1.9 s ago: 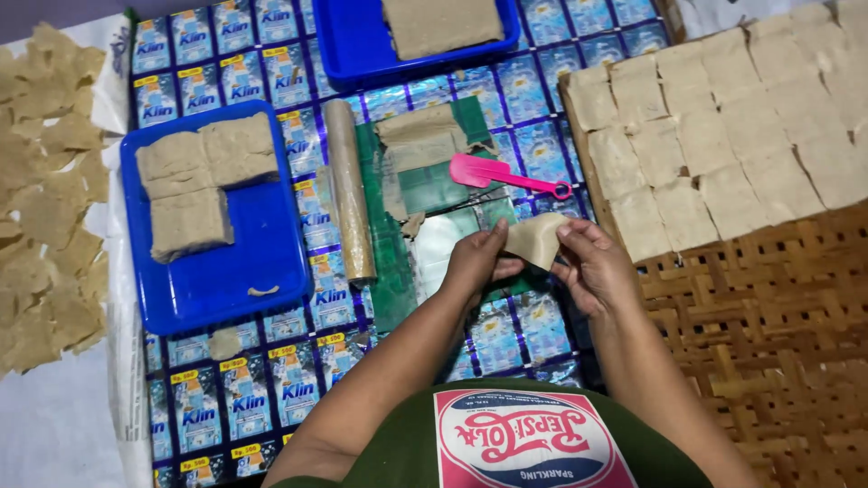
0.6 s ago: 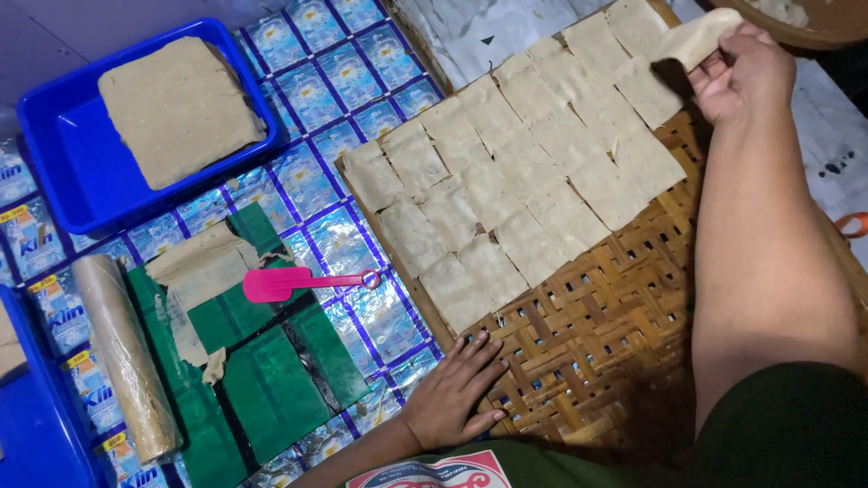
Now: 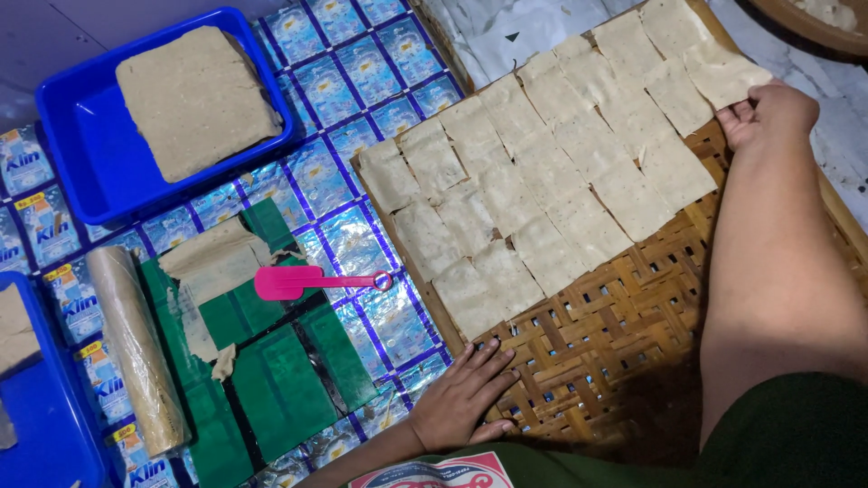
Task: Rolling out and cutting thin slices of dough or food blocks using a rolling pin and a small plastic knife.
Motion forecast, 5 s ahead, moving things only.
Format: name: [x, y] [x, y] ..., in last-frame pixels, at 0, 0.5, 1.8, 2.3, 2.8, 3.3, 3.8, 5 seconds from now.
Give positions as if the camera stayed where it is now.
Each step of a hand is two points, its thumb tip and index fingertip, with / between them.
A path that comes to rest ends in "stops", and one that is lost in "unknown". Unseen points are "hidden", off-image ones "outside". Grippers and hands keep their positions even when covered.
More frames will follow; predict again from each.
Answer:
thin square dough slice: [728, 77] [743, 7] [721, 81] hidden hidden hidden hidden hidden
pink plastic spatula knife: [321, 282] [321, 282] [321, 282] [325, 273] [331, 283] [313, 262] [275, 369] [256, 316]
plastic-wrapped rolling pin: [137, 350] [137, 350] [137, 350] [137, 350] [122, 333] [126, 348] [121, 350] [117, 350]
ragged sheet of leftover dough: [214, 262] [214, 262] [214, 262] [214, 262] [214, 262] [214, 262] [214, 262] [193, 278]
left hand: [514, 425]/[516, 370] [517, 424]/[519, 369] [511, 418]/[515, 370] [417, 396]/[414, 390] [172, 398]/[138, 377] [176, 414]/[144, 393] [163, 419]/[132, 397] [157, 421]/[128, 396]
right hand: [758, 100]/[771, 77] [797, 0]/[785, 1] [765, 113]/[753, 103] [363, 285]/[354, 266] [330, 317]/[328, 306] [303, 290]/[302, 282] [287, 393]/[273, 383] [261, 345]/[231, 325]

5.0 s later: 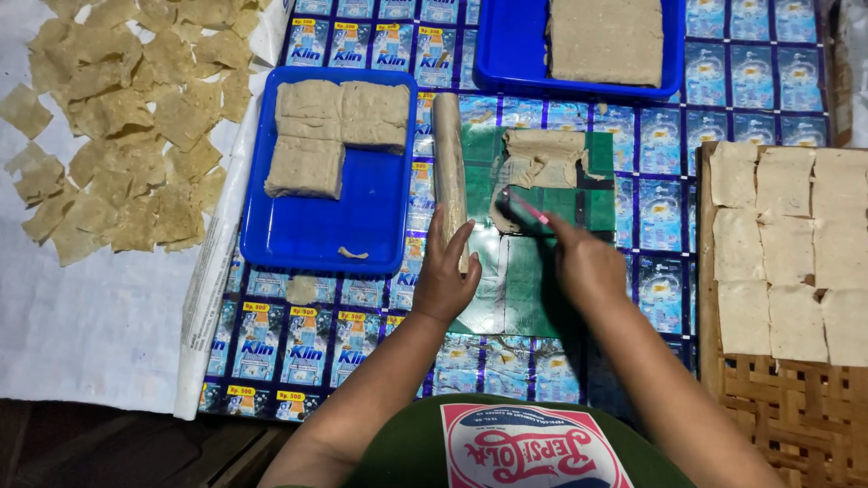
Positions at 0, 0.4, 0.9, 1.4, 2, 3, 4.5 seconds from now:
pink plastic spatula knife: [544, 220] [498, 220] [561, 186] [564, 186] [602, 126] [550, 182] [541, 185]
right hand: [565, 245]/[545, 215] [524, 251]/[501, 215] [573, 214]/[563, 185] [590, 210]/[569, 179] [611, 132]/[595, 127] [551, 197]/[534, 168] [544, 205]/[527, 177]

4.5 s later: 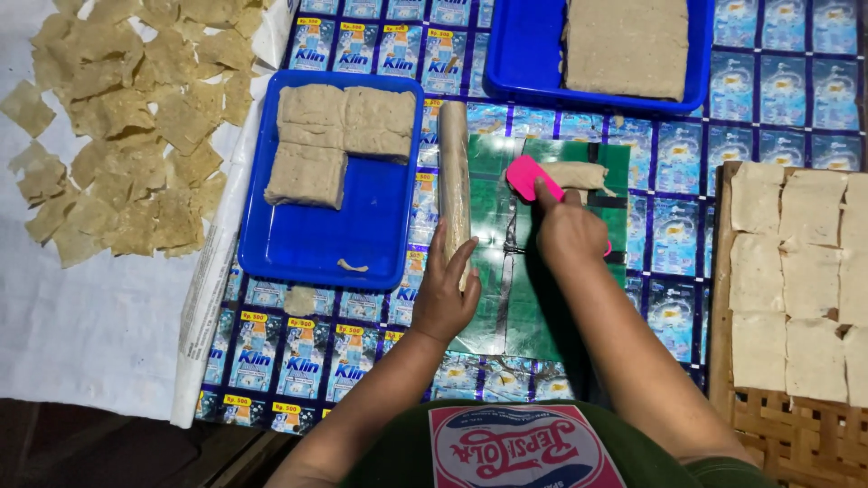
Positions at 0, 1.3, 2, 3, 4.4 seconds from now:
pink plastic spatula knife: [553, 198] [525, 319] stops
plastic-wrapped rolling pin: [456, 192] [551, 167] [542, 180] [543, 209] [536, 187]
ragged sheet of leftover dough: [570, 175] [560, 191] [551, 202] [552, 184] [539, 211]
left hand: [473, 270]/[477, 239] [531, 167]/[508, 150] [504, 148]/[493, 153] [500, 211]/[499, 182] [495, 157]/[491, 115]
right hand: [556, 220]/[539, 189] [604, 133]/[619, 151] [600, 154]/[612, 169] [591, 215]/[614, 181] [580, 147]/[600, 108]

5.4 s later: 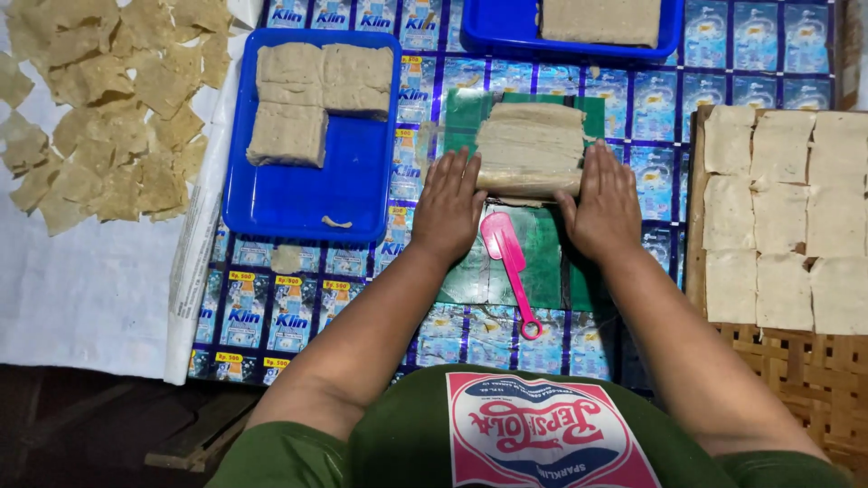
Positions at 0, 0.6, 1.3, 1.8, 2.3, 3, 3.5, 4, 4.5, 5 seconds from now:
pink plastic spatula knife: [513, 271] [513, 271] [513, 271] [513, 271] [513, 271] [513, 271] [513, 271] [513, 271] [526, 255] [576, 214]
plastic-wrapped rolling pin: [525, 184] [517, 167] [512, 119] [521, 124] [525, 165] [521, 113] [519, 123] [533, 169] [450, 127] [455, 147]
ragged sheet of leftover dough: [530, 149] [525, 144] [516, 162] [525, 149] [533, 127] [523, 144] [522, 150] [532, 132] stops
left hand: [485, 193]/[478, 156] [488, 172]/[472, 133] [481, 64]/[464, 25] [488, 107]/[478, 72] [485, 196]/[478, 154] [496, 82]/[481, 47] [494, 112]/[486, 71] [500, 190]/[485, 142] [460, 196]/[427, 164] [450, 219]/[439, 177]
right hand: [555, 193]/[592, 149] [544, 175]/[583, 134] [552, 54]/[576, 15] [558, 98]/[586, 58] [550, 196]/[588, 150] [558, 73]/[583, 37] [550, 102]/[572, 64] [539, 204]/[571, 161] [523, 271]/[533, 266] [573, 220]/[586, 220]

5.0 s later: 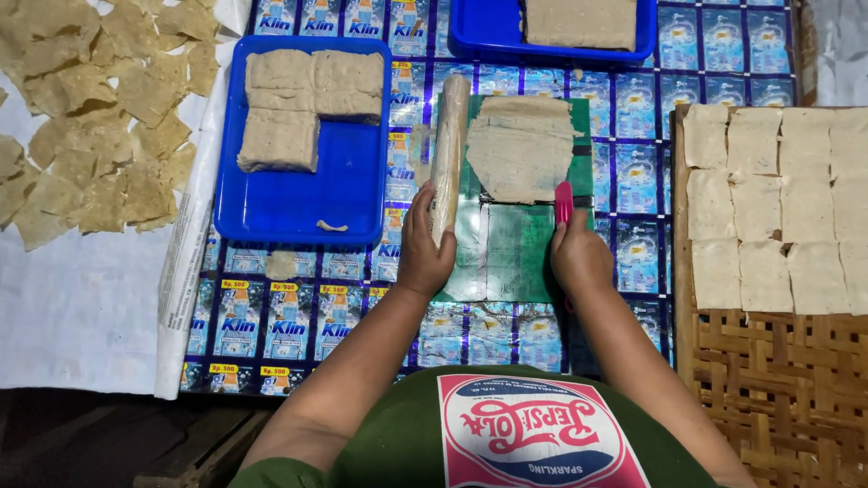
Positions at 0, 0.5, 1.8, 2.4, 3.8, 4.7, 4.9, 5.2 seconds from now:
pink plastic spatula knife: [564, 221] [560, 197] [491, 207] [490, 190] [623, 136] [569, 132] [549, 130] [524, 129]
plastic-wrapped rolling pin: [449, 160] [448, 157] [439, 150] stops
left hand: [446, 230]/[434, 190] [446, 226]/[435, 187] [440, 222]/[456, 198] [441, 220]/[456, 195] [444, 229]/[448, 192] stops
right hand: [561, 226]/[574, 226] [558, 207]/[572, 203] [491, 219]/[503, 221] [492, 200]/[503, 200] [612, 138]/[615, 142] [554, 142]/[562, 143] [534, 140]/[541, 138] [512, 138]/[516, 135]

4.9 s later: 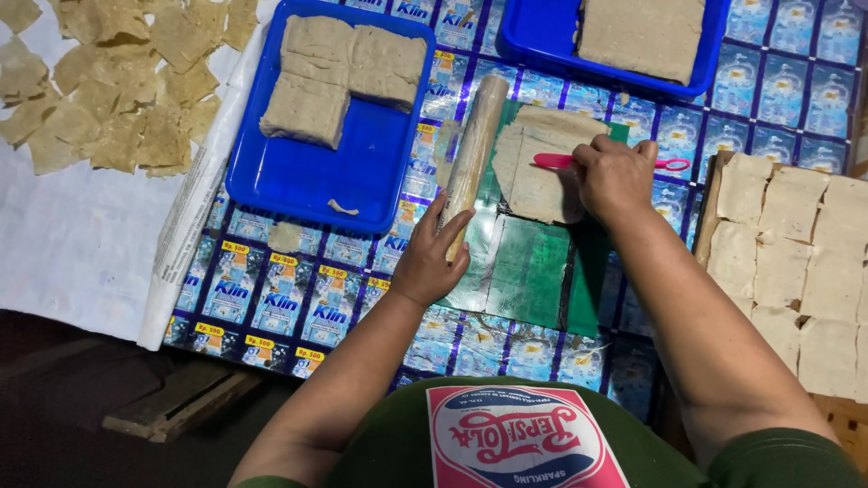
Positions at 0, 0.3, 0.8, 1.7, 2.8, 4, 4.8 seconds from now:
pink plastic spatula knife: [593, 161] [567, 155] [644, 221] [563, 209] [590, 225] [616, 240] [636, 218]
right hand: [573, 167]/[581, 166] [551, 161]/[556, 158] [630, 223]/[633, 222] [552, 215]/[552, 214] [579, 229]/[582, 223] [605, 236]/[599, 217] [634, 216]/[640, 222]

